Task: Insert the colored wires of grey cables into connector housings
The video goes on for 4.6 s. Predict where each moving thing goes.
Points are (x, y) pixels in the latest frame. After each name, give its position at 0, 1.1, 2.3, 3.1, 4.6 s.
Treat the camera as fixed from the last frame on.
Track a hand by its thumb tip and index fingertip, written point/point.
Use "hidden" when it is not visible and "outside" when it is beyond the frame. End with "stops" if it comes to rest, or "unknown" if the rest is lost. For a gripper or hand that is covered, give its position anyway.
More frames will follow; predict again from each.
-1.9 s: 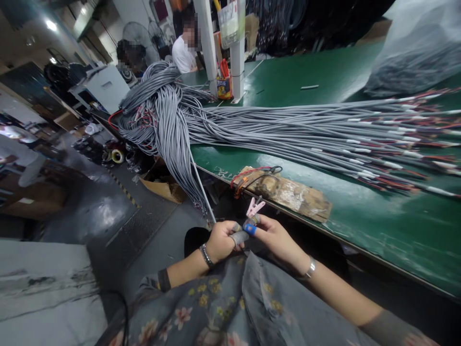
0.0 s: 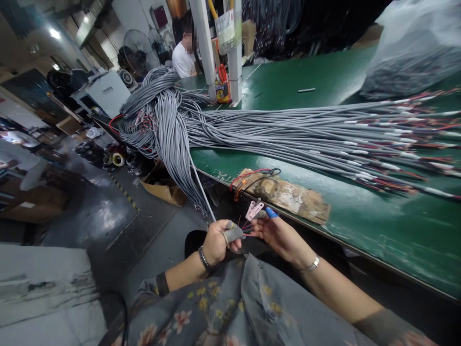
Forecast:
left hand: (244, 229)/(240, 237) (246, 229)/(239, 237) (251, 233)/(243, 241) (250, 234)/(242, 242) (253, 237)/(243, 242)
right hand: (264, 209)/(252, 218) (254, 203)/(247, 213) (240, 229)/(245, 230) (239, 229)/(244, 230) (257, 215)/(248, 228)

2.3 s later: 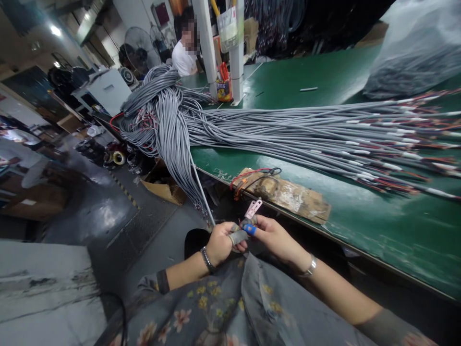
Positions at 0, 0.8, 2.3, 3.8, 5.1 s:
right hand: (240, 228)/(245, 229) (239, 228)/(244, 229) (257, 215)/(248, 227) (259, 200)/(250, 210) (261, 198)/(247, 206)

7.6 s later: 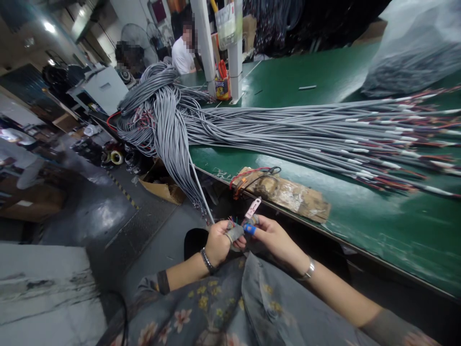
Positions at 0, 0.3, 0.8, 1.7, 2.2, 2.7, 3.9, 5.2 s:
right hand: (243, 226)/(247, 229) (241, 224)/(248, 229) (243, 228)/(246, 229) (254, 204)/(250, 213) (262, 199)/(251, 214) (266, 197)/(248, 205) (263, 198)/(247, 206) (241, 228)/(247, 231)

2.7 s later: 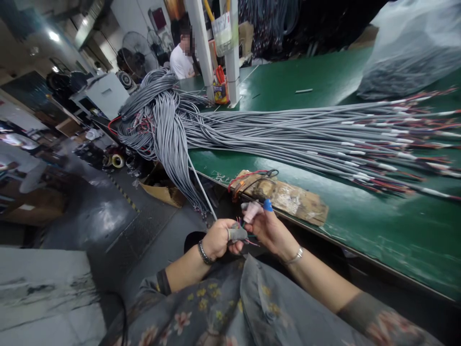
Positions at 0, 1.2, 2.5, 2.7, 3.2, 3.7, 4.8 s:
left hand: (249, 233)/(242, 238) (243, 228)/(237, 237) (247, 234)/(241, 242) (241, 227)/(238, 237) (245, 225)/(242, 233) (249, 228)/(242, 237) (245, 226)/(238, 235)
right hand: (264, 200)/(246, 209) (261, 201)/(246, 209) (239, 232)/(246, 234) (240, 229)/(244, 230) (261, 204)/(247, 212) (261, 202)/(248, 210) (265, 202)/(249, 211)

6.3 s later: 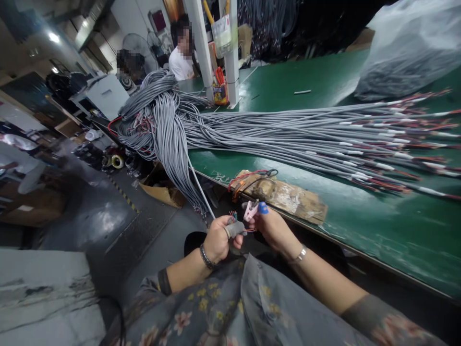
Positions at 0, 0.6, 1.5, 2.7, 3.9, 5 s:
right hand: (259, 203)/(248, 214) (256, 215)/(246, 224) (243, 228)/(246, 230) (239, 224)/(244, 229) (259, 201)/(246, 211) (256, 203)/(246, 205)

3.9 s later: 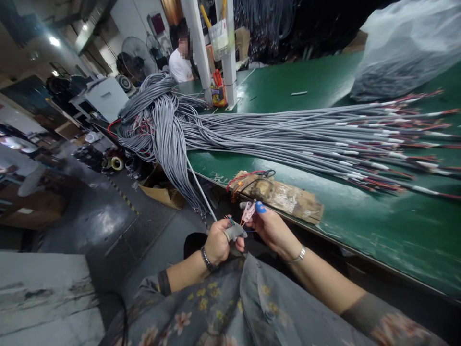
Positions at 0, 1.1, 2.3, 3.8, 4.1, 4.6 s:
grey cable with colored wire ends: (201, 190) (201, 192) (196, 204) hidden hidden hidden
small bunch of grey cables: hidden hidden hidden (285, 154) (285, 154) (267, 174)
left hand: (245, 224)/(242, 234) (244, 223)/(241, 233) (236, 224)/(238, 228) (229, 164)/(233, 148) (232, 153)/(236, 141) (202, 179)/(204, 175)
right hand: (257, 202)/(245, 211) (255, 204)/(244, 206) (255, 202)/(244, 207) (305, 177)/(302, 185) (303, 180)/(304, 189) (298, 182)/(308, 192)

